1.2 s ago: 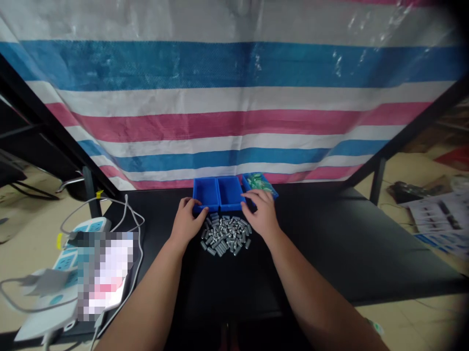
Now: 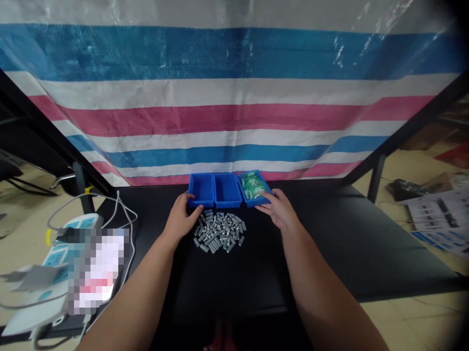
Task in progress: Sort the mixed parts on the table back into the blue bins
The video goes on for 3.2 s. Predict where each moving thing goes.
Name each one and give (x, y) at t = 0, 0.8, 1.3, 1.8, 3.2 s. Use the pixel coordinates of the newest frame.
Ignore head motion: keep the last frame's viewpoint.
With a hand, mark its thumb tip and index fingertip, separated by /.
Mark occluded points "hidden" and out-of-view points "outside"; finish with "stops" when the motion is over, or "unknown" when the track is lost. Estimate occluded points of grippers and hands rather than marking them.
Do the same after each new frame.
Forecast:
blue plastic bin: (254, 188) (244, 188) (230, 202) (224, 213) (265, 186)
bunch of green parts bags: (254, 185) (244, 189) (227, 202) (203, 217) (215, 222)
left hand: (200, 206)/(195, 198) (217, 229)/(210, 202) (224, 242)/(219, 213) (227, 241)/(224, 233) (187, 214)/(179, 206)
right hand: (261, 192)/(271, 195) (266, 185)/(241, 184) (247, 204)/(231, 191) (228, 226)/(227, 200) (272, 185)/(278, 181)

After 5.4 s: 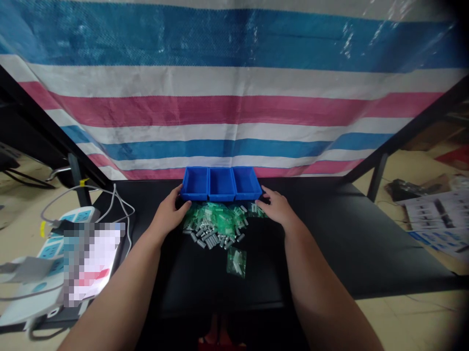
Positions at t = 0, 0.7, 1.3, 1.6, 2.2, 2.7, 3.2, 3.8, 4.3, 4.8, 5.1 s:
small green parts bag: (262, 205) (266, 208) (243, 184) (243, 184) (243, 184) hidden hidden hidden hidden hidden hidden
small green parts bag: (254, 211) (254, 211) (254, 211) (255, 220) (250, 201) (243, 181) (243, 181) (243, 181) hidden hidden hidden
small green parts bag: hidden hidden (167, 235) (168, 234) (168, 232) (167, 219) (206, 215) (255, 185) (243, 182) (243, 182) hidden
small green parts bag: hidden hidden hidden hidden hidden hidden hidden hidden (239, 214) (238, 201) (243, 183)
left hand: (190, 201)/(183, 185) (182, 218)/(175, 210) (175, 222)/(175, 213) (173, 223)/(174, 214) (173, 216)/(175, 209) (170, 204)/(170, 196) (201, 203)/(191, 198) (186, 203)/(183, 201) (185, 211)/(179, 208) stops

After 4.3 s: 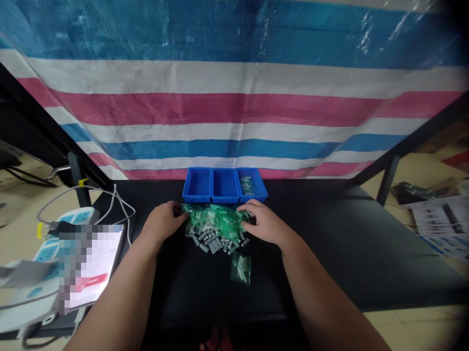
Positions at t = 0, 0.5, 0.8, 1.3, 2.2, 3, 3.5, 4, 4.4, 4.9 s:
small green parts bag: (243, 216) (243, 204) (248, 185) (248, 185) hidden hidden hidden hidden hidden hidden
small green parts bag: hidden hidden hidden (242, 218) (248, 189) hidden hidden hidden hidden hidden
small green parts bag: hidden hidden (185, 209) (183, 208) (185, 195) (250, 193) (248, 184) (248, 184) hidden hidden
small green parts bag: hidden hidden hidden hidden hidden hidden (237, 212) (236, 211) (254, 184) (250, 185)
left hand: (187, 213)/(181, 209) (187, 213)/(180, 209) (187, 213)/(181, 209) (182, 212)/(179, 204) (181, 197)/(182, 195) (204, 216)/(208, 214) (207, 222)/(210, 216) stops
right hand: (244, 222)/(236, 211) (250, 200)/(248, 200) (261, 190)/(268, 189) (247, 217)/(239, 210) (252, 198)/(251, 197) (254, 197)/(254, 195) (251, 205)/(249, 200) (245, 206)/(241, 208) (264, 188)/(268, 185) (252, 226)/(239, 216)

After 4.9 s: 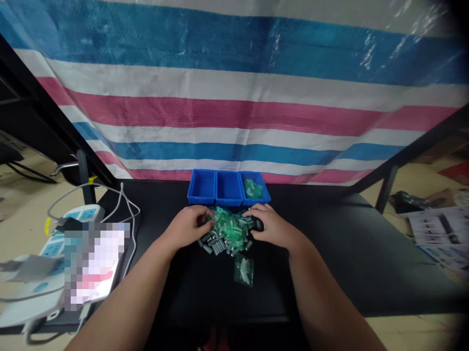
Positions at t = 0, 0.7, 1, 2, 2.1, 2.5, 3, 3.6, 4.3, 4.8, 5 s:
small green parts bag: (247, 222) (260, 188) (253, 187) (253, 187) (253, 187) hidden hidden hidden hidden hidden hidden
small green parts bag: hidden hidden hidden (226, 218) (225, 217) (252, 191) (251, 186) (250, 186) hidden hidden hidden
small green parts bag: hidden hidden hidden hidden hidden hidden (207, 218) (214, 217) (253, 188) stops
left hand: (211, 222)/(213, 219) (210, 222)/(213, 219) (210, 221)/(212, 218) (212, 222)/(216, 216) (212, 222)/(216, 217) (211, 221)/(215, 217) (212, 223)/(216, 214) (213, 223)/(212, 216) (203, 211)/(200, 207) (205, 220)/(198, 210) (197, 215)/(196, 211)
right hand: (255, 229)/(243, 219) (268, 192)/(275, 190) (261, 201)/(260, 197) (229, 218)/(226, 209) (230, 217)/(224, 209) (254, 196)/(255, 191) (253, 197)/(254, 190) (223, 223)/(217, 211) (258, 199)/(259, 190) (253, 196)/(253, 191) (254, 197)/(255, 192)

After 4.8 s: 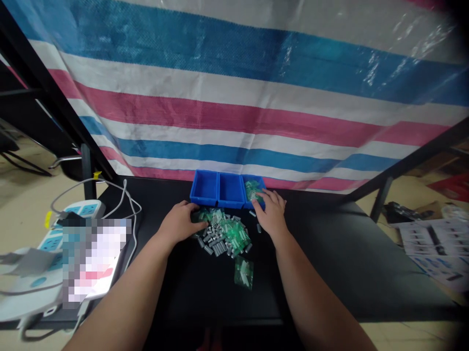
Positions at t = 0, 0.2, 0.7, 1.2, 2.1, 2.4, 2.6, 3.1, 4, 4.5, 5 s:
small green parts bag: (202, 217) (201, 216) (227, 216) (253, 192) (255, 191) hidden hidden hidden hidden hidden hidden
small green parts bag: hidden hidden hidden (215, 218) (217, 219) (235, 205) (254, 191) (253, 190) hidden hidden hidden
small green parts bag: hidden hidden hidden hidden hidden hidden hidden hidden (217, 213) (228, 212) (257, 192)
left hand: (206, 221)/(200, 210) (199, 216)/(198, 211) (222, 219)/(218, 208) (201, 218)/(195, 213) (215, 210)/(210, 205) (214, 208)/(209, 202) (214, 207)/(209, 205) (214, 209)/(210, 208) (209, 218)/(208, 212) (218, 215)/(218, 210) (217, 220)/(221, 220)
right hand: (255, 200)/(255, 195) (256, 201)/(257, 196) (238, 215)/(239, 207) (261, 196)/(260, 192) (225, 226)/(223, 214) (246, 206)/(243, 204) (261, 197)/(260, 193) (254, 198)/(251, 193) (237, 211)/(233, 207) (242, 210)/(237, 207) (274, 196)/(267, 193)

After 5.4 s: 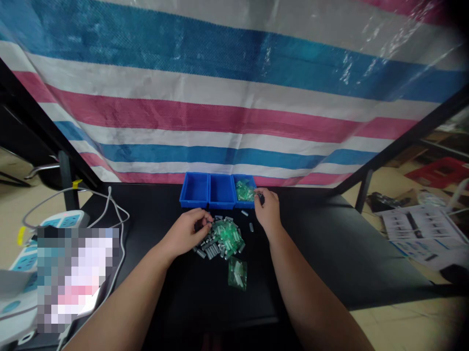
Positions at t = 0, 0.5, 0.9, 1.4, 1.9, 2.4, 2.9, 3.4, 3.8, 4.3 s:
small green parts bag: hidden (229, 236) (228, 232) (246, 189) (242, 188) (242, 188) (243, 189) (243, 189) hidden hidden
small green parts bag: hidden hidden hidden hidden hidden hidden (225, 229) (225, 225) (243, 186) (242, 189)
right hand: (257, 195)/(253, 191) (238, 221)/(233, 213) (234, 232)/(235, 232) (258, 196)/(257, 197) (246, 190)/(244, 186) (241, 185)/(240, 177) (241, 196)/(239, 189) (236, 221)/(235, 220) (251, 182)/(250, 181) (243, 185)/(242, 183)

